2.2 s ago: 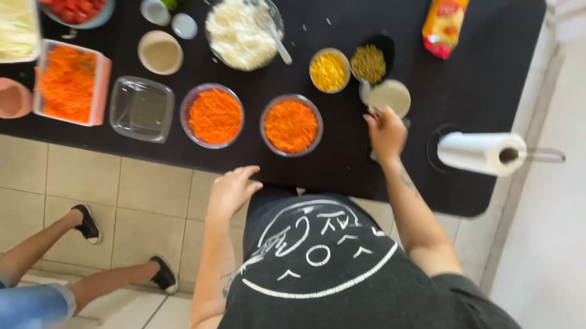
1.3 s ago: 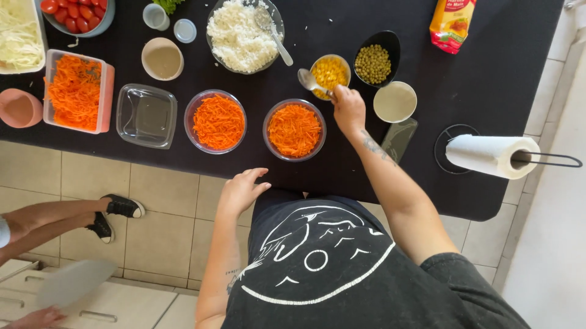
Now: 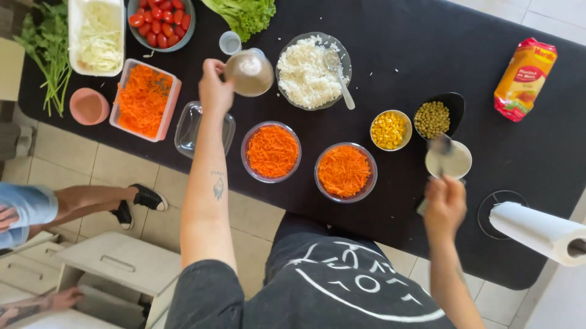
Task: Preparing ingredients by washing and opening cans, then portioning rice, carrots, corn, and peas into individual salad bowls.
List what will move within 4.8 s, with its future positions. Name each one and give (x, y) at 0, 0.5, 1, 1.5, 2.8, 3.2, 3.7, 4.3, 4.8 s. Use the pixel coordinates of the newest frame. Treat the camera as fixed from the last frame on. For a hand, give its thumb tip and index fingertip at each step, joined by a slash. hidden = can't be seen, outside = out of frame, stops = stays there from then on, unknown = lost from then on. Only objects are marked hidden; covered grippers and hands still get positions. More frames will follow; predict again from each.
wooden-handled metal spoon: (441, 164) (346, 71) (350, 56) (316, 63) (293, 72) (300, 73) (299, 77) (303, 76) (344, 81)
small beige cup: (249, 73) (272, 76) (277, 40) (284, 33) (284, 34) (283, 36) (287, 39) (288, 40) (278, 36)
silver-gray serving spoon: (340, 78) (340, 78) (340, 78) (330, 61) (319, 76) (325, 81) (320, 77) (329, 85) (318, 88)
left hand: (232, 77)/(224, 70) (247, 64)/(263, 67) (258, 23)/(267, 23) (270, 19)/(275, 8) (278, 43)/(273, 12) (280, 49)/(273, 17) (287, 52)/(278, 20) (285, 51)/(277, 22) (259, 30)/(260, 19)
right hand: (438, 181)/(440, 179) (329, 95)/(346, 89) (351, 68)/(358, 80) (325, 70)/(332, 83) (305, 80)/(308, 93) (310, 81)/(312, 93) (306, 84)/(307, 96) (311, 91)/(313, 100) (323, 97)/(337, 104)

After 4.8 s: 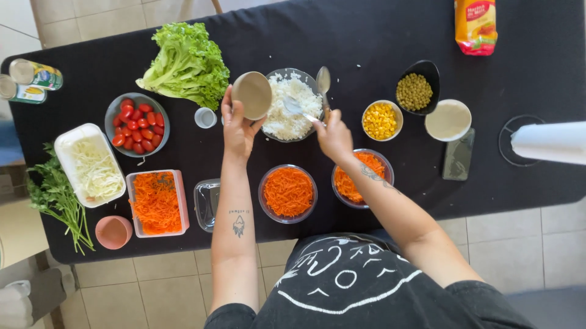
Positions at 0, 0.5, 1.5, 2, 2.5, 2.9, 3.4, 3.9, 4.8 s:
wooden-handled metal spoon: (325, 99) (324, 89) (275, 82) (409, 114) (422, 116) (408, 112) (405, 125) (408, 132) (417, 135)
small beige cup: (252, 95) (252, 100) (257, 154) (268, 219) (341, 200) (373, 132) (372, 115) (376, 117) (363, 129)
silver-gray serving spoon: (302, 111) (310, 96) (289, 89) (316, 101) stops
left hand: (234, 101)/(230, 89) (222, 101)/(242, 95) (231, 142)/(248, 146) (240, 213)/(265, 211) (318, 193)/(330, 185) (356, 128)/(356, 130) (355, 111)/(350, 117) (360, 114)/(355, 120) (341, 130)/(343, 128)
right hand: (314, 122)/(329, 121) (325, 105)/(338, 106) (299, 106)/(295, 102) (403, 136)/(413, 130) (433, 121)/(436, 115) (417, 117)/(416, 115) (413, 135)/(415, 132) (412, 134)/(415, 136) (425, 141)/(422, 136)

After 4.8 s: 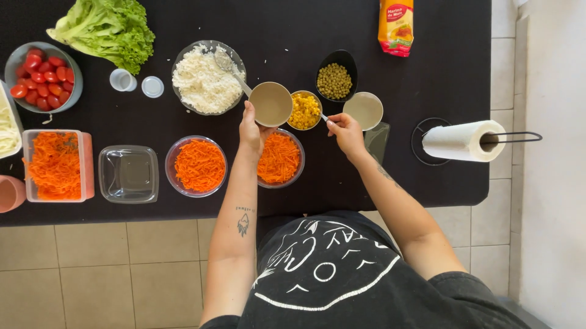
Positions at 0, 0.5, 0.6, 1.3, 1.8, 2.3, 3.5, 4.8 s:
wooden-handled metal spoon: (322, 116) (309, 107) (302, 108) (322, 103) (318, 112) (319, 119) (315, 94) (325, 118)
small beige cup: (271, 104) (283, 101) (283, 101) (268, 101) (285, 93) (286, 93) (277, 95) (285, 92)
left hand: (244, 99)/(255, 102) (259, 96)/(269, 98) (256, 96)/(267, 97) (242, 98)/(252, 99) (260, 91)/(267, 93) (262, 92)/(269, 93) (252, 92)/(259, 92) (261, 89)/(268, 93)
right hand: (328, 122)/(328, 118) (315, 120)/(312, 109) (318, 119)/(305, 111) (327, 111)/(324, 109) (321, 120)/(323, 119) (319, 122)/(321, 120) (321, 107)/(320, 102) (325, 119)/(330, 122)

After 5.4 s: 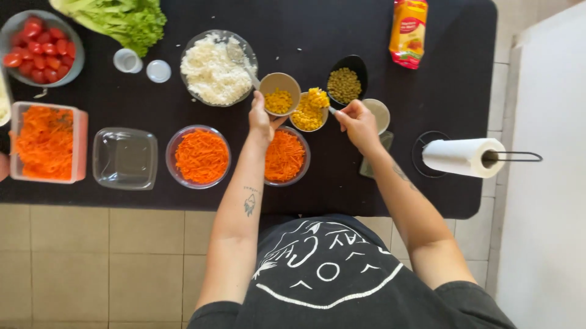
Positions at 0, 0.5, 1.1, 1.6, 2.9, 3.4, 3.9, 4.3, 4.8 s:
wooden-handled metal spoon: (331, 110) (316, 105) (324, 119) stops
small beige cup: (278, 94) (291, 97) (256, 125) (262, 201) (262, 160) (265, 171) (272, 162) stops
left hand: (254, 89)/(259, 91) (265, 93)/(271, 94) (226, 126)/(244, 121) (231, 197)/(244, 190) (159, 229)/(186, 217) (155, 229)/(182, 218) (160, 228)/(185, 218) (165, 228)/(188, 218) (165, 228)/(189, 218)
right hand: (337, 114)/(339, 114) (322, 119)/(325, 116) (326, 129)/(336, 130) (305, 193)/(294, 181) (263, 160)/(275, 140) (264, 172)/(277, 153) (270, 164)/(283, 145) (269, 167)/(281, 147) (265, 169)/(277, 149)

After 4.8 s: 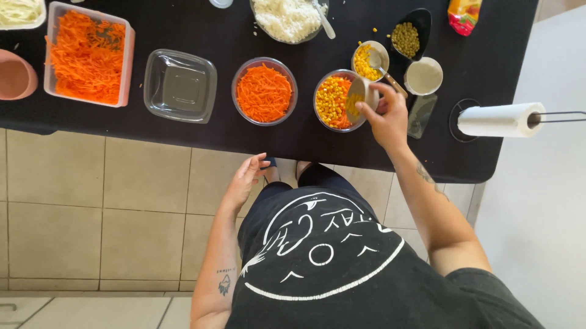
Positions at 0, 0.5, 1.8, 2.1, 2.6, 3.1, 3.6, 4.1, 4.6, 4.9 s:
wooden-handled metal spoon: (385, 74) (385, 74) (385, 74) (385, 74) (385, 74) (385, 74) (385, 74) (385, 74) (391, 73) (402, 46)
small beige cup: (362, 100) (351, 109) (371, 90) (369, 90) (365, 86) (366, 89) (389, 81) (384, 84) (337, 90) (341, 95)
left hand: (255, 156)/(265, 153) (257, 157)/(265, 154) (346, 100)/(347, 96) (344, 98)/(356, 98) (338, 105)/(356, 101) (339, 109)/(360, 100) (334, 95)/(338, 77) (349, 86)/(341, 70) (330, 83)/(322, 76) (333, 86)/(325, 79)
right hand: (358, 105)/(374, 85) (350, 128)/(352, 103) (365, 101)/(384, 85) (377, 97)/(391, 81) (368, 96)/(382, 79) (376, 95)/(387, 78) (399, 89)/(410, 75) (389, 92)/(400, 74) (397, 82)/(401, 77) (421, 57)/(415, 48)

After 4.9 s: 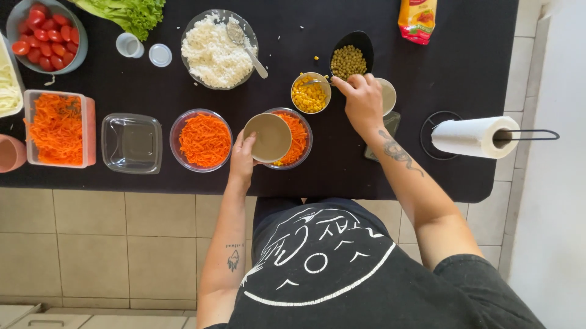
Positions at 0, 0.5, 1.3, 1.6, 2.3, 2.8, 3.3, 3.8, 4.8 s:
wooden-handled metal spoon: (326, 80) (331, 77) (330, 99) (330, 105) (320, 84) (331, 82) (329, 97) (329, 108) (320, 81)
small beige cup: (267, 138) (269, 105) (306, 72) (301, 72) (294, 78) (280, 71) (299, 73) (301, 72) (298, 78)
left hand: (253, 133)/(251, 124) (252, 104)/(250, 97) (288, 75)/(287, 74) (284, 72)/(283, 73) (272, 69)/(276, 73) (256, 70)/(261, 72) (276, 72)/(281, 76) (277, 71)/(282, 74) (275, 68)/(281, 71)
right hand: (346, 88)/(335, 82) (353, 84)/(338, 78) (338, 104)/(334, 104) (339, 108)/(333, 103) (335, 91)/(327, 82) (357, 91)/(343, 84) (342, 112)/(334, 100) (338, 109)/(332, 106) (340, 92)/(322, 83)

